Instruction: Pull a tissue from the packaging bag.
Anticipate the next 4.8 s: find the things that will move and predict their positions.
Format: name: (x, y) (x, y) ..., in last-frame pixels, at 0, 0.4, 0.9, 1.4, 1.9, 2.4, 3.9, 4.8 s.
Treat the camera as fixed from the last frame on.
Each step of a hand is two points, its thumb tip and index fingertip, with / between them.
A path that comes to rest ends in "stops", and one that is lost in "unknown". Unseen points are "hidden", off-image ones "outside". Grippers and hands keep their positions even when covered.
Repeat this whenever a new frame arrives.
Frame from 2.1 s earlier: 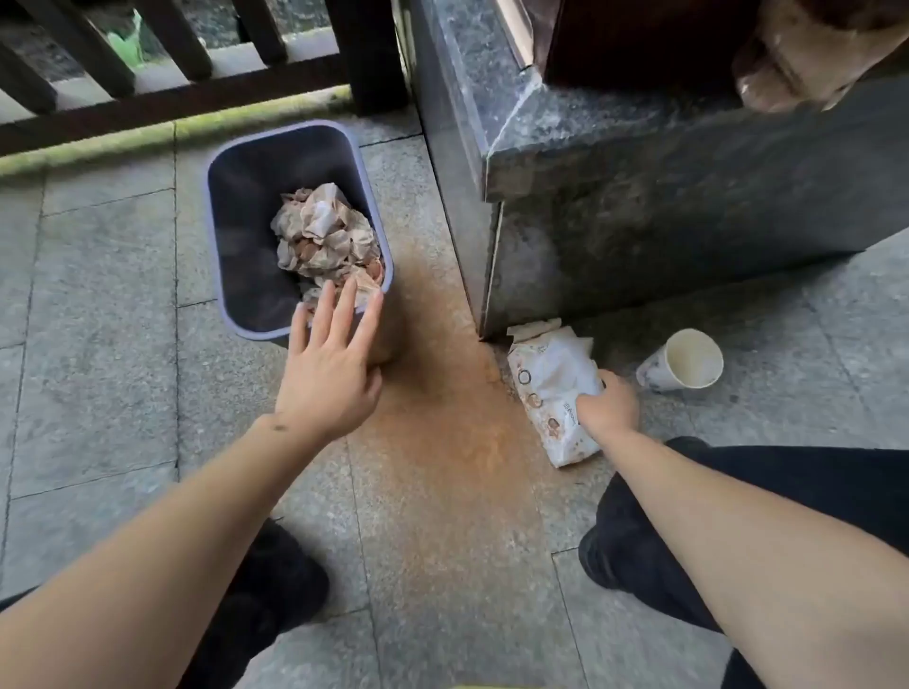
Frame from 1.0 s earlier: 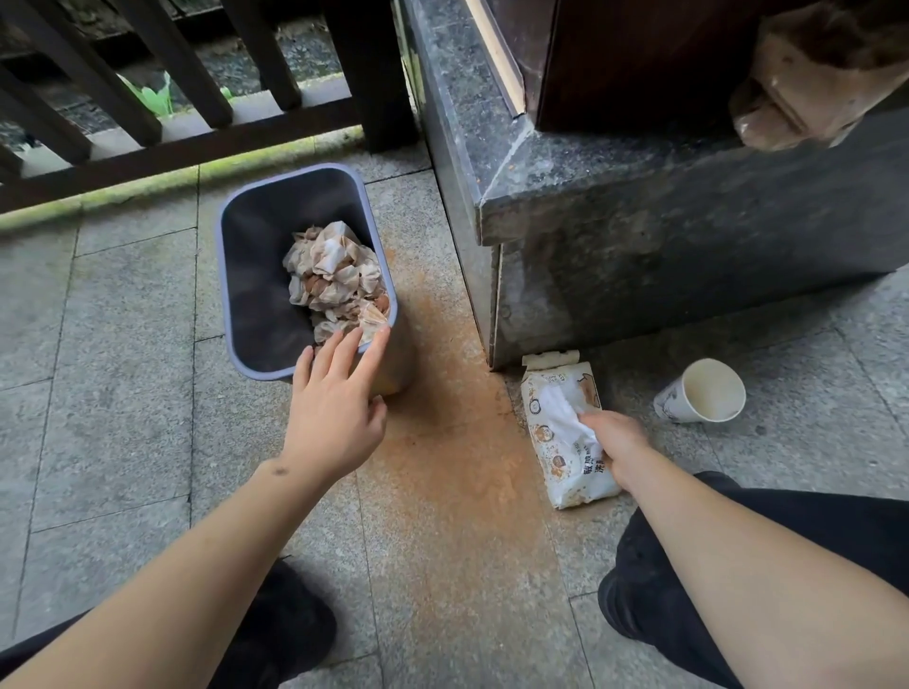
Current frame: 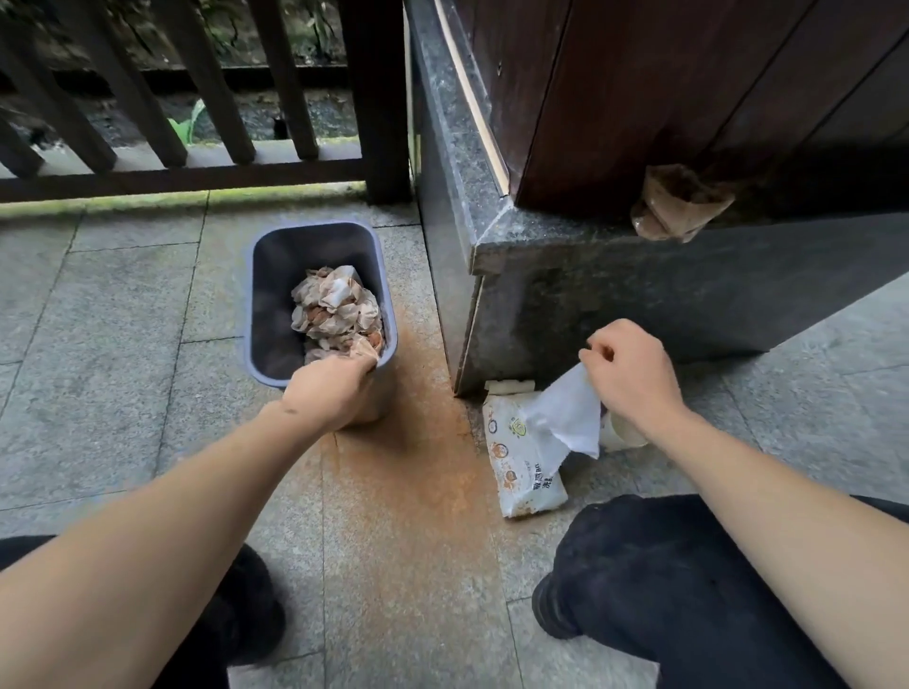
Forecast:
white tissue: (568, 409) (571, 388) (580, 374) (580, 381) (585, 383) (605, 369) (611, 381) (604, 378)
left hand: (372, 369)/(367, 372) (371, 372)/(369, 367) (585, 395)/(551, 362) (578, 346)/(567, 356) (539, 364)/(556, 371) (600, 325)/(610, 316) (576, 375)/(559, 329) (558, 364)/(560, 364)
right hand: (590, 345)/(603, 368) (612, 319)/(618, 341) (591, 326)/(594, 337) (588, 323)/(603, 340) (614, 351)/(636, 359) (617, 344)/(624, 354) (618, 337)/(630, 356) (636, 332)/(620, 335)

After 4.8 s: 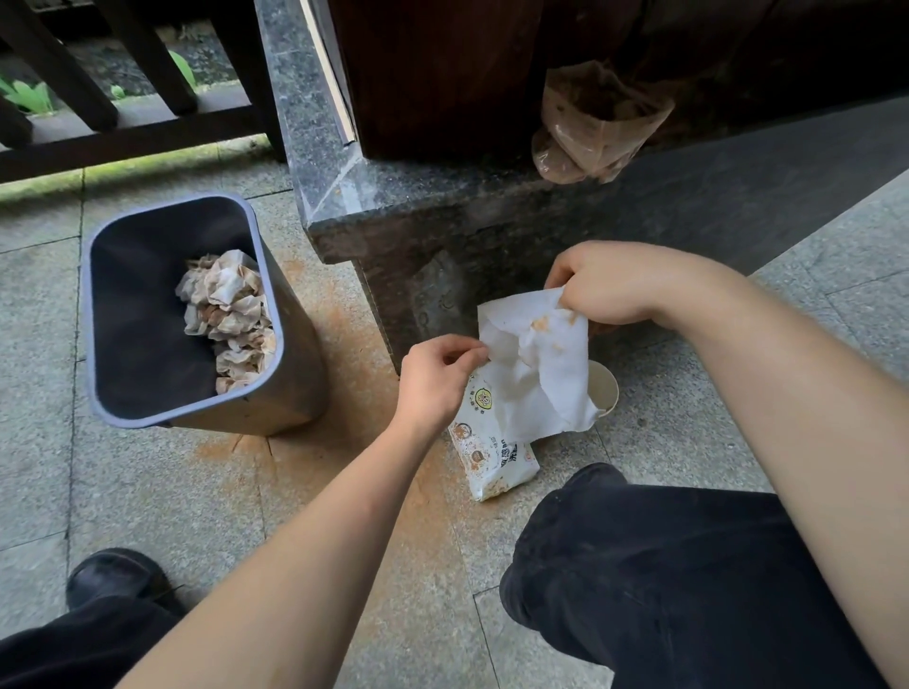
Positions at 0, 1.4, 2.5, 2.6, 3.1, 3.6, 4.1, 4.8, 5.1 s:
white tissue: (537, 362) (528, 369) (539, 350) (535, 354) (531, 366) (551, 364) (562, 350) (563, 306) (526, 314)
left hand: (485, 347)/(488, 347) (493, 298)/(490, 352) (546, 381)/(519, 390) (580, 404)/(564, 405) (587, 408)/(604, 378) (494, 401)/(482, 364) (462, 399)/(471, 400) (482, 412)/(472, 393) (425, 350)/(482, 344)
right hand: (566, 303)/(548, 308) (504, 328)/(541, 331) (538, 294)/(557, 325) (536, 295)/(539, 326) (533, 288)/(541, 316) (542, 286)/(539, 312) (586, 277)/(584, 298) (561, 244)/(562, 257) (544, 215)/(549, 227)

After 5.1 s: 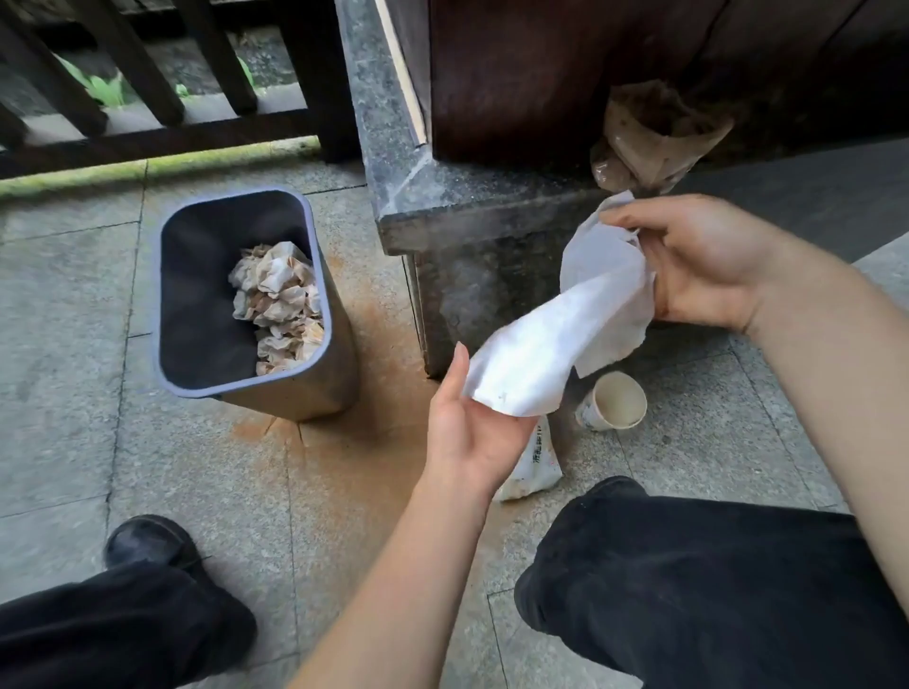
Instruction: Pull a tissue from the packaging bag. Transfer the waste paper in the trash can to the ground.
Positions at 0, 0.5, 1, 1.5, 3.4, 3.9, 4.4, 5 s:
gray-blue plastic trash can: (254, 305) (254, 305) (254, 305) (254, 305) (254, 305) (247, 316) (258, 308) (325, 495)
white tissue: (571, 315) (376, 443) (300, 508) (379, 505) (445, 547) (424, 466) (435, 394) (523, 408)
left hand: (469, 345)/(522, 344) (248, 301)/(310, 268) (284, 400)/(374, 334) (207, 358)/(322, 368) (164, 242)/(299, 278) (253, 345)/(263, 351) (309, 371)/(302, 368) (236, 417)/(229, 460)
right hand: (598, 222)/(604, 232) (509, 405)/(446, 400) (394, 560)/(312, 494) (423, 486)/(410, 500) (468, 354)/(372, 374) (464, 336)/(376, 354) (462, 345)/(408, 312) (553, 351)/(512, 336)

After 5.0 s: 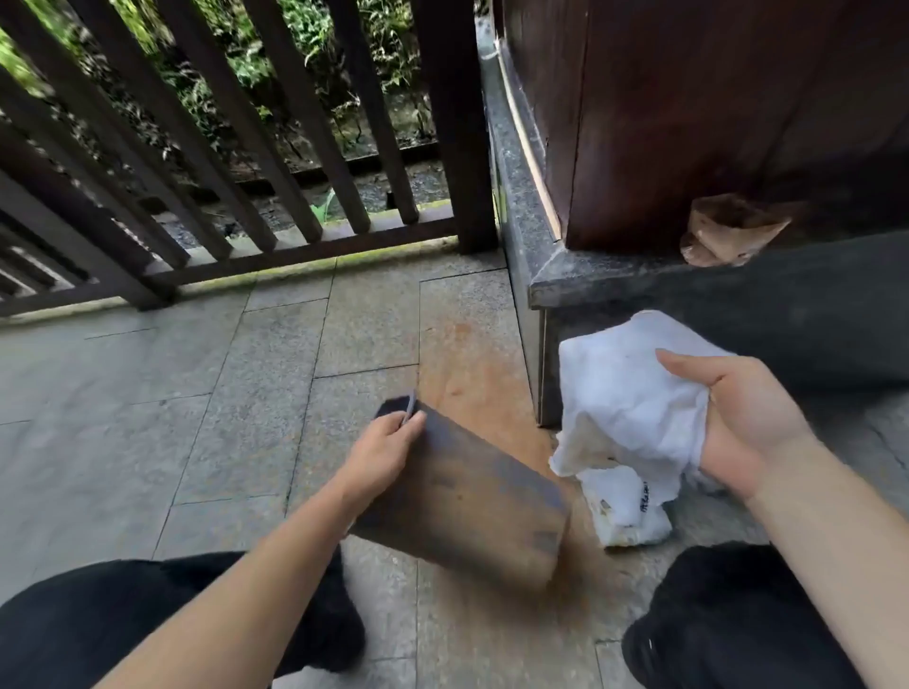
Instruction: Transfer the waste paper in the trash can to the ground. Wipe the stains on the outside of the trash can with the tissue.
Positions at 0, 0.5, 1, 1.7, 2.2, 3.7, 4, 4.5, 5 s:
gray-blue plastic trash can: (462, 497) (474, 622) (450, 612) (420, 614) (413, 616) (436, 601) (447, 600) (453, 580) (449, 593)
white tissue: (632, 401) (618, 496) (575, 531) (552, 490) (558, 442) (572, 485) (572, 527) (580, 465) (539, 515)
left hand: (422, 413)/(411, 446) (407, 509)/(421, 535) (406, 506)/(404, 547) (410, 500)/(411, 542) (410, 501)/(408, 541) (406, 499)/(409, 537) (417, 506)/(424, 521) (397, 468)/(410, 509) (410, 503)/(381, 475)
right hand: (653, 358)/(623, 355) (633, 454)/(622, 453) (563, 479)/(538, 482) (559, 492)/(529, 421) (575, 421)/(575, 422) (615, 492)/(603, 480) (555, 490)/(568, 501) (599, 487)/(599, 486) (538, 532)/(522, 503)

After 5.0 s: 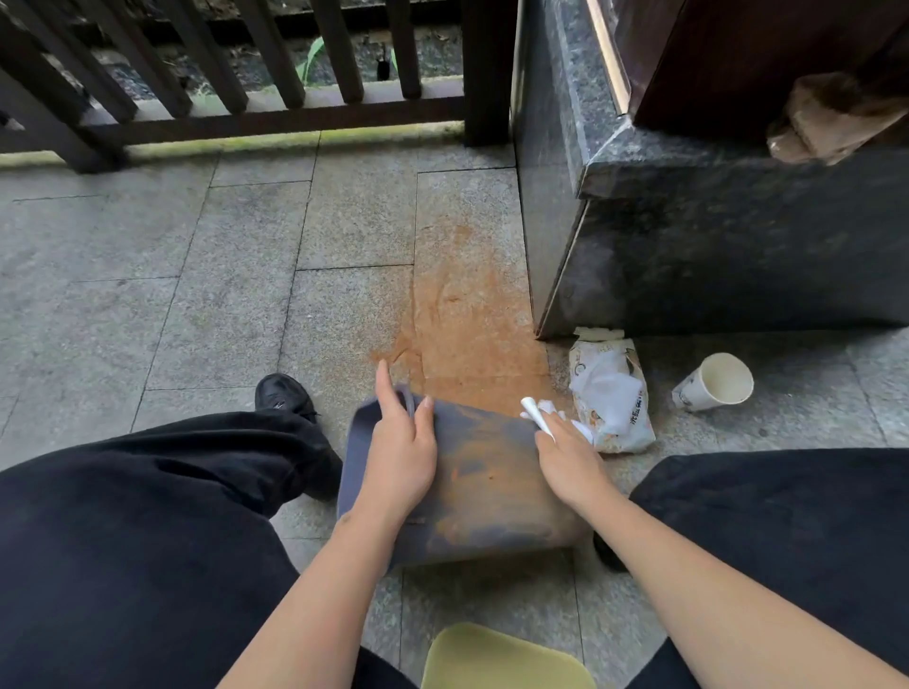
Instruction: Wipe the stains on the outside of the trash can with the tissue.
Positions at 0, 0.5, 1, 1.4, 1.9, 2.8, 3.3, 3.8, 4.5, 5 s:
gray-blue plastic trash can: (469, 483) (464, 487) (487, 494) (484, 524) (436, 455) (439, 437) (429, 437) (425, 437) (454, 442) (455, 437)
white tissue: (547, 419) (464, 405) (575, 433) (611, 401) (662, 404) (596, 355) (520, 359) (540, 428) (586, 407) (559, 396)
left hand: (424, 397)/(392, 368) (430, 387)/(433, 366) (424, 396)/(423, 377) (425, 459)/(393, 412) (394, 395)/(336, 362) (344, 403)/(327, 370) (330, 403)/(310, 376) (329, 407)/(308, 381) (370, 406)/(355, 366) (383, 399)/(371, 355)
right hand: (546, 434)/(529, 407) (451, 448)/(438, 403) (587, 443)/(574, 442) (633, 400)/(612, 392) (687, 396)/(679, 396) (619, 356)/(606, 344) (525, 358)/(511, 371) (547, 439)/(533, 425) (613, 405)/(602, 392) (564, 415)/(561, 388)

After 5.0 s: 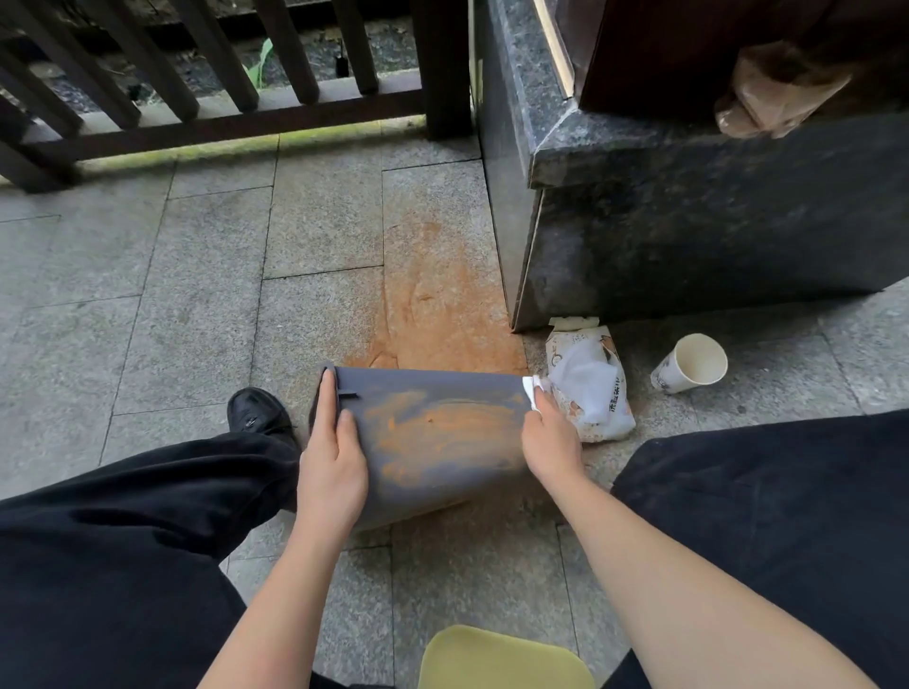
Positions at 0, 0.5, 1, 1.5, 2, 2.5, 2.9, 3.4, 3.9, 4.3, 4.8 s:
gray-blue plastic trash can: (423, 443) (430, 442) (419, 440) (435, 440) (423, 436) (420, 434) (424, 439) (428, 442) (414, 471) (417, 476) (424, 474)
white tissue: (533, 391) (393, 370) (511, 375) (391, 388) (493, 379) (517, 371) (446, 368) (391, 379) (511, 397) (498, 389) (388, 398)
left hand: (346, 410)/(329, 366) (367, 411)/(351, 374) (349, 408)/(333, 366) (363, 408)/(349, 373) (346, 391)/(332, 359) (342, 398)/(330, 363) (357, 407)/(345, 367) (358, 410)/(344, 374) (347, 401)/(338, 380) (363, 420)/(356, 382) (365, 410)/(352, 372)
right hand: (538, 410)/(534, 383) (397, 422)/(377, 375) (510, 412)/(501, 372) (403, 462)/(379, 409) (494, 422)/(478, 372) (526, 422)/(508, 373) (484, 430)/(446, 368) (422, 459)/(382, 399) (519, 446)/(500, 391) (508, 435)/(478, 385) (438, 446)/(397, 412)

